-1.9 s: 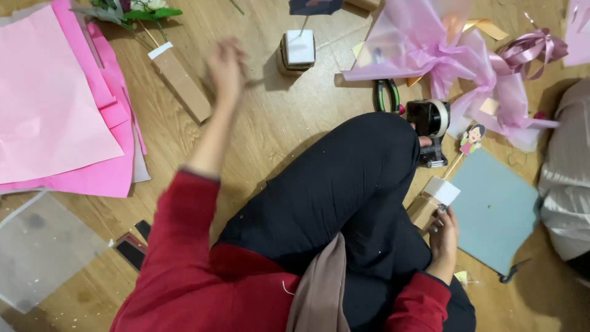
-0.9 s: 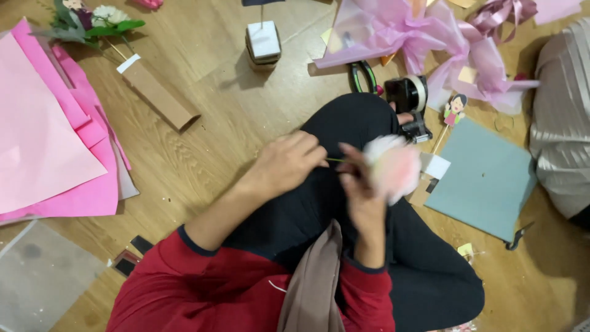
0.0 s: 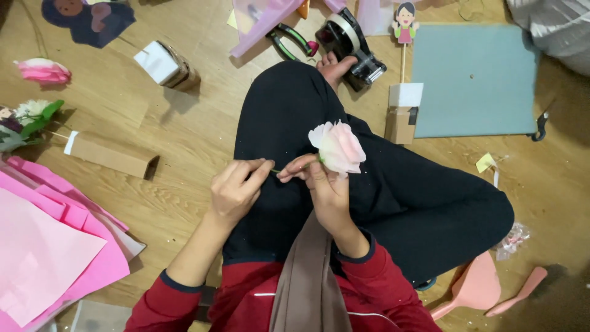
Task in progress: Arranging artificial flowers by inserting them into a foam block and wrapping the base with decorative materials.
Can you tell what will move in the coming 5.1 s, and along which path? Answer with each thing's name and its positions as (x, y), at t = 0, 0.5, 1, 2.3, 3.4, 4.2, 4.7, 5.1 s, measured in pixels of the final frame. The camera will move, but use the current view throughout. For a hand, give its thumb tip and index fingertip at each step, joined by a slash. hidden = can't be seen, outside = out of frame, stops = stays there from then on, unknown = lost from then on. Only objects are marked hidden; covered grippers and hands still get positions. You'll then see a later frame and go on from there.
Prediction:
pale pink artificial rose: (336, 149) (337, 141) (351, 147) (208, 56) (188, 53) (182, 48) (179, 52) (173, 28)
cardboard-wrapped foam block with mother-and-baby cutout: (166, 66) (166, 66) (166, 66) (187, 97) (184, 90) (180, 89) (171, 85) (187, 100)
left hand: (263, 169)/(272, 163) (257, 158)/(266, 155) (229, 150)/(217, 140) (206, 114)/(168, 87) (193, 101)/(162, 77) (190, 98)/(162, 77) (178, 92)/(150, 73) (190, 92)/(163, 66)
right hand: (317, 162)/(292, 167) (325, 146)/(308, 146) (299, 156)/(293, 152) (200, 78)/(191, 75) (181, 83)/(176, 82) (177, 81)/(179, 89) (176, 79)/(177, 81) (170, 51)/(172, 36)

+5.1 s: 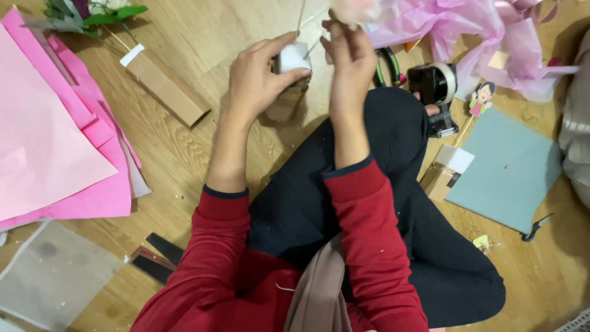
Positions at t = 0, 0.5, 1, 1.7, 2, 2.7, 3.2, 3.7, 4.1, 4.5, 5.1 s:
pale pink artificial rose: (355, 11) (377, 18) (382, 31) (386, 31) (385, 32) (390, 40) (386, 48) (384, 48) (379, 56) (378, 54) (360, 60)
cardboard-wrapped foam block with mother-and-baby cutout: (291, 74) (316, 80) (314, 73) (309, 72) (309, 71) (286, 109) stops
left hand: (309, 71)/(295, 33) (326, 83)/(322, 47) (324, 78)/(312, 44) (318, 80)/(306, 47) (319, 80)/(307, 47) (350, 80)/(351, 66) (337, 68)/(351, 59) (345, 71)/(355, 63) (336, 75)/(327, 61) (350, 76)/(340, 65) (342, 84)/(317, 70)
right hand: (335, 30)/(335, 14) (358, 33)/(351, 18) (360, 44)/(344, 45) (366, 42)/(352, 24) (362, 42)/(349, 39) (370, 57)/(355, 39) (372, 64)/(358, 44) (370, 66)/(354, 49) (355, 77)/(342, 55) (365, 82)/(416, 55) (367, 70)/(376, 57)

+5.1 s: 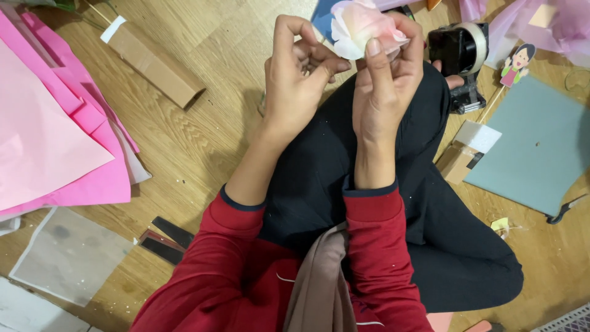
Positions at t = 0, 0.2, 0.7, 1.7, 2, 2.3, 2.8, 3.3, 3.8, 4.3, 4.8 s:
pale pink artificial rose: (365, 30) (366, 29) (373, 26) (379, 26) (381, 27) (376, 28) (391, 29) (390, 31) (356, 36) (355, 40) (332, 43)
left hand: (344, 61)/(312, 44) (349, 60)/(323, 48) (327, 63)/(333, 48) (318, 60)/(337, 45) (315, 64)/(339, 46) (313, 64)/(340, 47) (316, 64)/(344, 48) (320, 67)/(345, 49) (324, 61)/(329, 58) (329, 65)/(324, 56) (306, 63)/(312, 67)
right hand: (373, 43)/(386, 26) (375, 41)/(387, 24) (383, 40)/(402, 14) (391, 37)/(410, 9) (395, 37)/(414, 9) (389, 36)/(406, 9) (403, 35)/(407, 6) (400, 35)/(407, 8) (369, 44)/(384, 9) (344, 43)/(366, 23) (331, 52)/(335, 36)

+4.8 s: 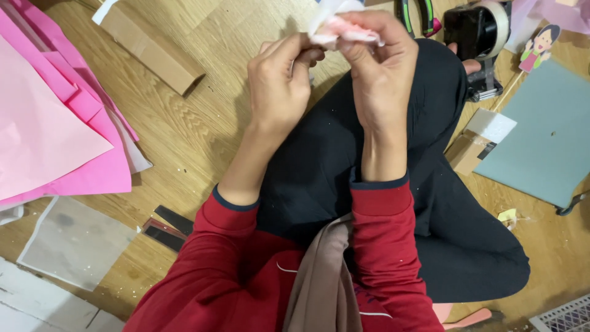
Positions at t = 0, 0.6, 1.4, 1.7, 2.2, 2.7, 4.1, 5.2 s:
pale pink artificial rose: (341, 26) (333, 14) (366, 43) (351, 47) (371, 65) (376, 68) (380, 70) (416, 44)
left hand: (312, 49)/(319, 52) (300, 40)/(301, 36) (341, 62)/(337, 42) (316, 66)/(325, 53) (332, 64)/(343, 56) (335, 60)/(351, 58) (343, 63)/(359, 58) (325, 58)/(308, 39)
right hand: (340, 36)/(344, 17) (367, 44)/outside (356, 40)/(372, 56) (327, 85)/(371, 11) (394, 67)/(388, 66) (396, 65)/(396, 71) (405, 56)/(403, 65) (387, 55)/(447, 14)

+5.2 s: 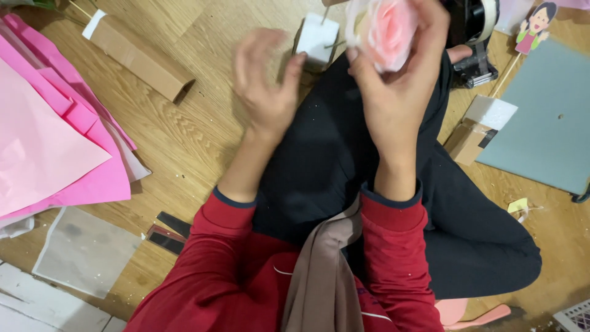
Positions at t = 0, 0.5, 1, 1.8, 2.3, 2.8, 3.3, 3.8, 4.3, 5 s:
pale pink artificial rose: (382, 31) (495, 94) outside outside outside outside outside outside (540, 87) (540, 94)
cardboard-wrapped foam block with mother-and-baby cutout: (315, 42) (336, 14) (395, 156) (424, 194) (430, 190) (425, 201) (422, 208) (426, 188) (383, 177) (385, 176)
bright pink artificial rose: hidden hidden outside outside outside outside outside outside outside (285, 29)
left hand: (300, 54)/(282, 37) (346, 48)/outside (381, 209)/(394, 125) (420, 233)/(423, 168) (430, 230)/(431, 158) (424, 234)/(429, 173) (418, 237)/(427, 181) (422, 223)/(424, 156) outside (215, 7)/(219, 1)
right hand: (355, 46)/outside (447, 13)/outside (576, 205)/(577, 178) (528, 209)/(498, 205) (548, 221)/(538, 182) (515, 235)/(542, 201) (584, 249)/outside (505, 285)/(559, 176) (387, 200)/(397, 144) (398, 195)/(404, 144)

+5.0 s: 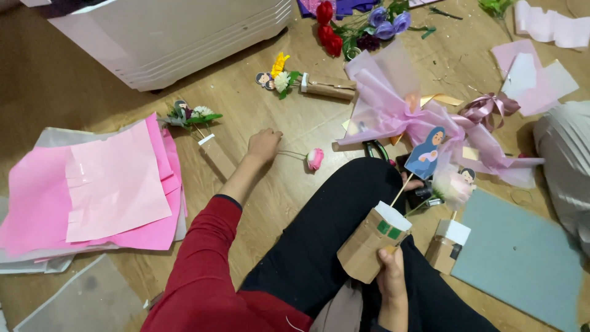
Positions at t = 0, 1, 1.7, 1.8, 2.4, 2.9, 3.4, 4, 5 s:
pale pink artificial rose: (452, 187) (448, 197) (487, 260) (486, 259) (480, 256) (481, 255) (474, 255) (462, 245) (474, 249)
cardboard-wrapped foam block with mother-and-baby cutout: (373, 243) (373, 253) (413, 255) (411, 256) (411, 255) (412, 253) (409, 255) (405, 249) (408, 250)
bright pink artificial rose: (312, 159) (341, 95) (407, 157) (415, 188) (386, 204) (400, 199) (427, 208) (393, 186) (413, 206)
left hand: (278, 138)/(280, 137) (358, 165)/(361, 164) (448, 233)/(451, 237) (436, 231)/(434, 241) (410, 237)/(407, 248) (412, 237)/(409, 247) (412, 240)/(414, 246) (428, 235)/(426, 233) (417, 237)/(408, 244)
right hand: (381, 249)/(386, 224) (373, 259)/(379, 234) (394, 268)/(426, 241) (394, 267)/(427, 241) (387, 265)/(427, 236) (388, 266)/(428, 236) (383, 266)/(418, 238) (381, 261)/(414, 237) (386, 263)/(418, 239)

